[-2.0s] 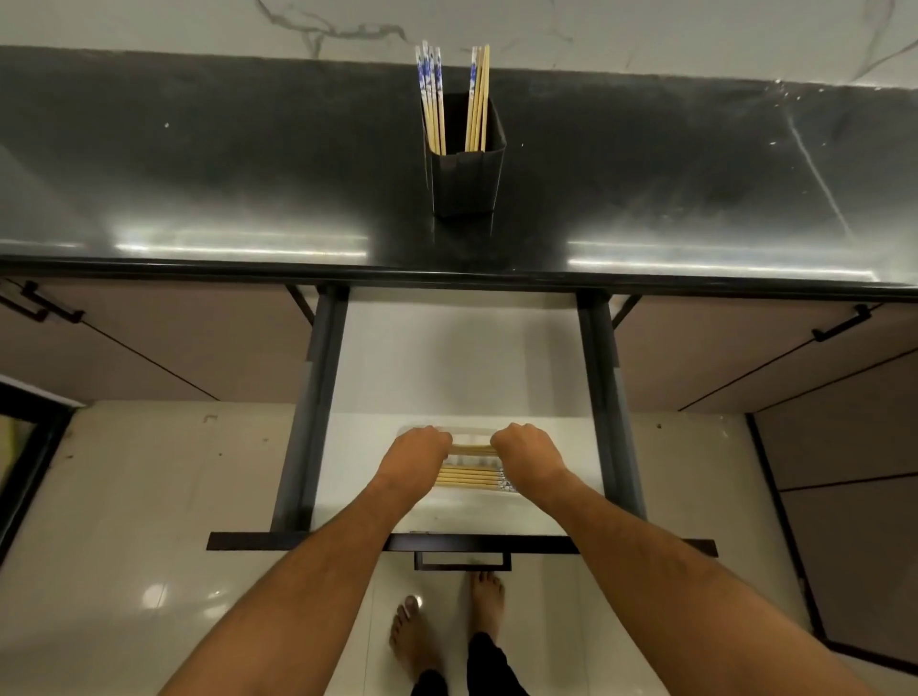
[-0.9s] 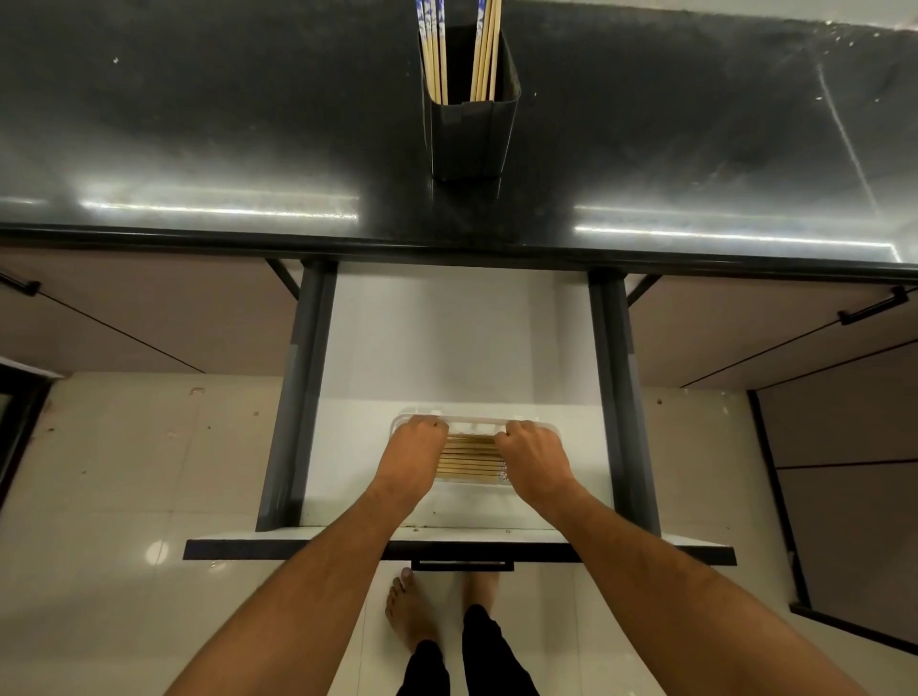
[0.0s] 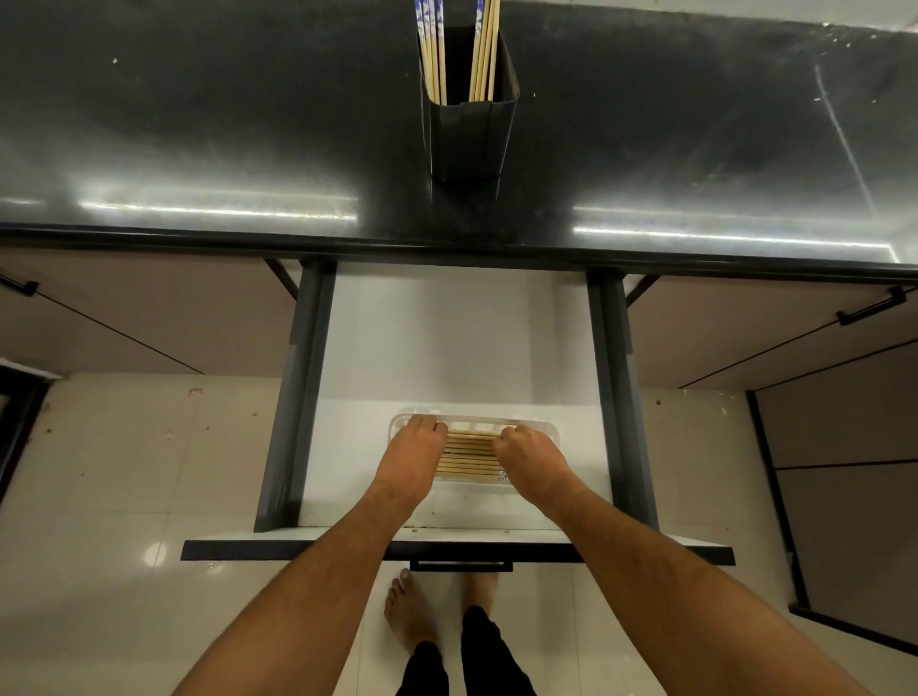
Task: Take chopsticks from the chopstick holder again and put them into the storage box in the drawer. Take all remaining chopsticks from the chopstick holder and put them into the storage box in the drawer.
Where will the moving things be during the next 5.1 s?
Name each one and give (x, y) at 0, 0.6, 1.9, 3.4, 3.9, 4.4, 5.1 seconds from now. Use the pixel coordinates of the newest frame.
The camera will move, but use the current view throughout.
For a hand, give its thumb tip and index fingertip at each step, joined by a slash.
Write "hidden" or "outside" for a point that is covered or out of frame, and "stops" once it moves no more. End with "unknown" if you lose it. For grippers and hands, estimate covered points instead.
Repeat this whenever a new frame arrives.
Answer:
bunch of wooden chopsticks with blue-white tops: (435, 57) (435, 57) (435, 57) (435, 57) (435, 57) (435, 57) (437, 16)
clear plastic storage box: (473, 449) (473, 449) (471, 455) (463, 536) hidden hidden hidden
left hand: (430, 455)/(443, 423) (429, 440)/(443, 428) (385, 423)/(396, 439) outside outside (458, 20)/outside (425, 3)/(430, 9)
right hand: (504, 457)/(501, 442) (512, 447)/(502, 439) (568, 412)/(551, 441) (578, 7)/outside outside outside (459, 29)/outside

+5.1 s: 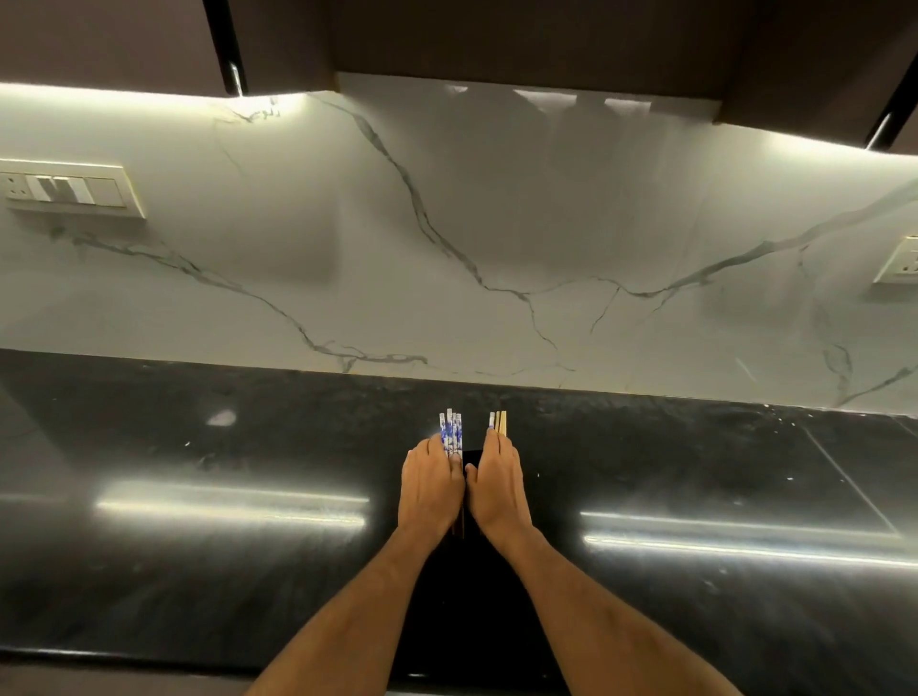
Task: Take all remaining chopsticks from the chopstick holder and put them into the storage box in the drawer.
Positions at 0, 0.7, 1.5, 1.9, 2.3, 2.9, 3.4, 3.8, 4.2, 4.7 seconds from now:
bunch of wooden chopsticks with blue-white tops: (458, 451) (461, 453) (460, 466) (462, 468) (473, 476) (507, 433) (487, 439) (495, 413) (495, 406) (506, 413)
left hand: (449, 449)/(452, 448) (453, 449)/(460, 446) (446, 460)/(450, 458) (450, 457)/(452, 451) (443, 456)/(444, 450) (518, 431)/(532, 442) (500, 438)/(514, 445) (501, 403)/(520, 403) (501, 391)/(518, 392) (506, 406)/(525, 403)
right hand: (475, 461)/(485, 436) (469, 461)/(488, 423) (456, 459)/(462, 439) (459, 462)/(463, 451) (463, 457)/(470, 445) (512, 381)/(511, 369) (631, 328)/(628, 332) (580, 398)/(584, 385) (533, 436)/(524, 439) (522, 467)/(516, 469)

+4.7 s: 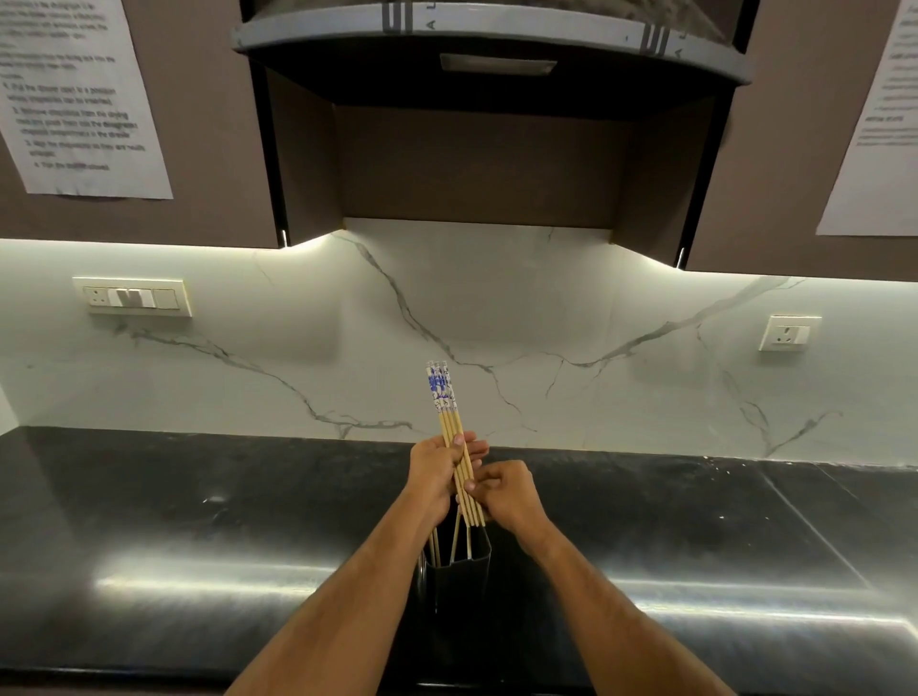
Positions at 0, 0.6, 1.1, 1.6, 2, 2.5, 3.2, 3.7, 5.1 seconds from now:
bunch of wooden chopsticks with blue-white tops: (458, 446) (484, 510) (496, 523) (511, 573) (478, 664) outside outside outside outside
left hand: (458, 442)/(472, 440) (490, 506)/(504, 516) (503, 524)/(511, 524) (518, 579)/(518, 580) (479, 676)/(477, 664) outside outside outside outside
right hand: (468, 483)/(463, 485) (492, 449)/(502, 404) (515, 463)/(522, 434) (549, 515)/(554, 489) (525, 606)/(535, 567) outside outside outside outside

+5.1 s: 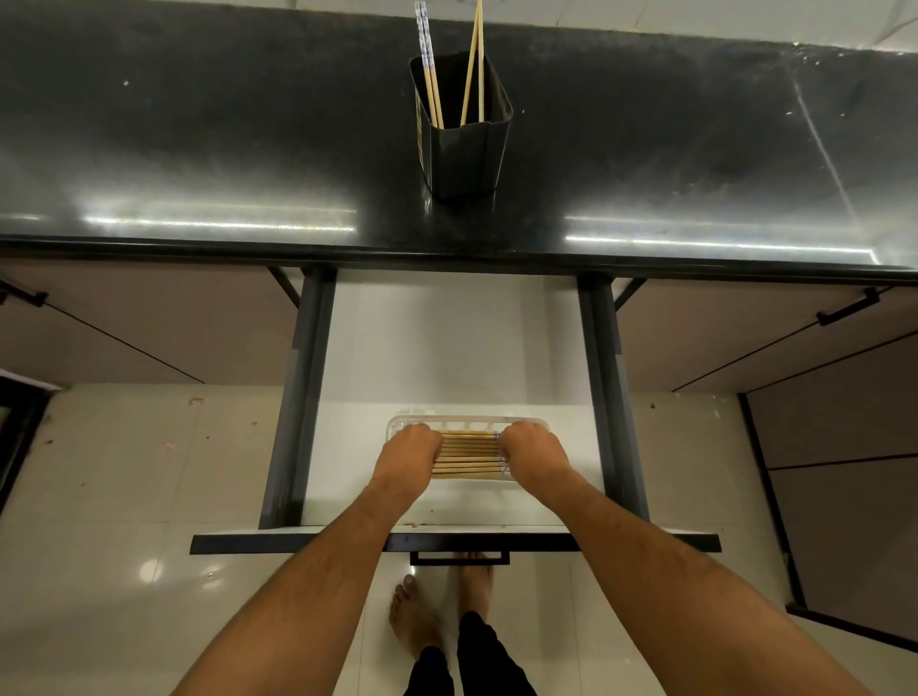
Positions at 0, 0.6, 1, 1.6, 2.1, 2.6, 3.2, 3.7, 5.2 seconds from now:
bunch of wooden chopsticks with blue-white tops: (453, 75) (453, 75) (453, 75) (453, 75) (453, 75) (453, 75) (453, 75) (452, 85) outside
left hand: (429, 451)/(435, 454) (426, 454)/(435, 456) (451, 431)/(449, 423) (444, 301)/(422, 246) (445, 60)/outside outside (426, 29)/(410, 4) (435, 35)/(435, 48) outside
right hand: (507, 450)/(505, 447) (506, 457)/(502, 446) (494, 440)/(502, 425) (499, 317)/(540, 256) (519, 76)/outside outside (476, 21)/outside (472, 29)/outside outside

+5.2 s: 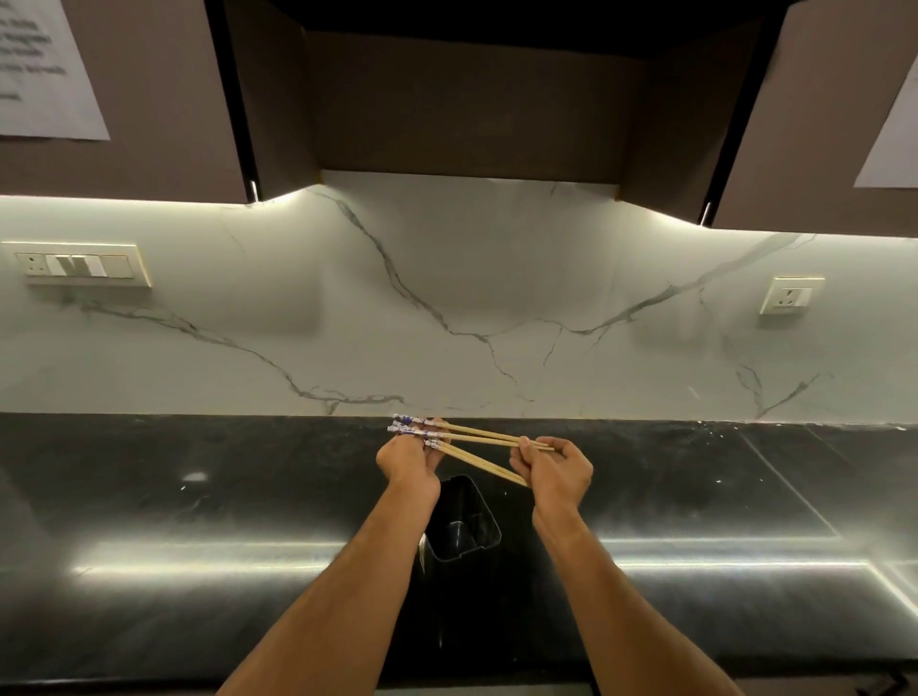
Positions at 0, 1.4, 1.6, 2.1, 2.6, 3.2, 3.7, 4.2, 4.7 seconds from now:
bunch of wooden chopsticks with blue-white tops: (473, 448) (464, 466) (471, 468) (467, 471) (471, 489) (461, 495) (414, 532) (423, 556) (496, 662)
left hand: (417, 439)/(425, 427) (439, 423)/(441, 421) (450, 424)/(451, 422) (452, 433)/(452, 430) (464, 438)/(467, 438) (466, 477)/(471, 475) (432, 518)/(440, 515) (434, 560)/(439, 553) (441, 662)/(447, 652)
right hand: (523, 443)/(535, 440) (505, 494)/(494, 504) (545, 478)/(495, 495) (512, 478)/(484, 496) (468, 505)/(465, 499) (454, 511)/(450, 510) (478, 518)/(457, 485) (483, 558)/(483, 562) (544, 658)/(536, 646)

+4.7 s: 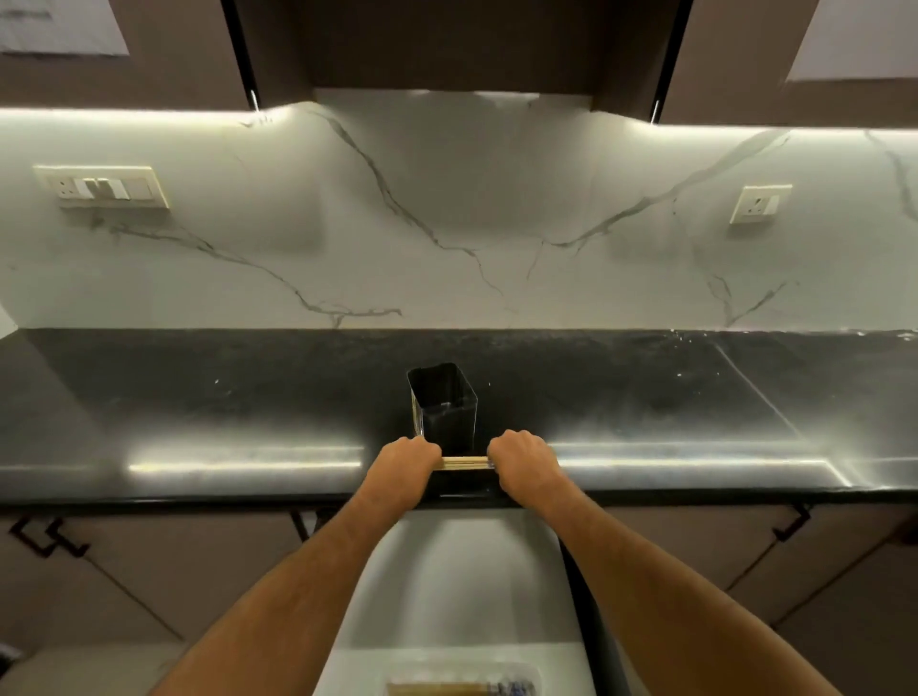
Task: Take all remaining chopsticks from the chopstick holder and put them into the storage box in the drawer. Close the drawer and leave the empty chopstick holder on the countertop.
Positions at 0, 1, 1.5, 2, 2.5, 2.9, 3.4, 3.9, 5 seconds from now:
bunch of wooden chopsticks with blue-white tops: (463, 464) (457, 685) (463, 694) (462, 692) (462, 692) hidden hidden hidden hidden
clear plastic storage box: (462, 683) (462, 683) (462, 683) (462, 683) (462, 683) outside outside outside outside
white drawer with dark front and black handle: (459, 610) (459, 610) (459, 610) (459, 610) (459, 610) (459, 610) (459, 610) (459, 610) outside
left hand: (423, 466)/(428, 462) (406, 692)/(419, 692) outside/(431, 690) outside/(435, 674) outside/(437, 671) (381, 666)/(376, 656) (373, 691)/outside (369, 691)/outside outside
right hand: (501, 465)/(497, 460) (502, 687)/(499, 690) outside outside/(492, 683) outside/(493, 687) (548, 645)/(542, 676) (535, 655)/(528, 689) (529, 655)/(525, 685) outside

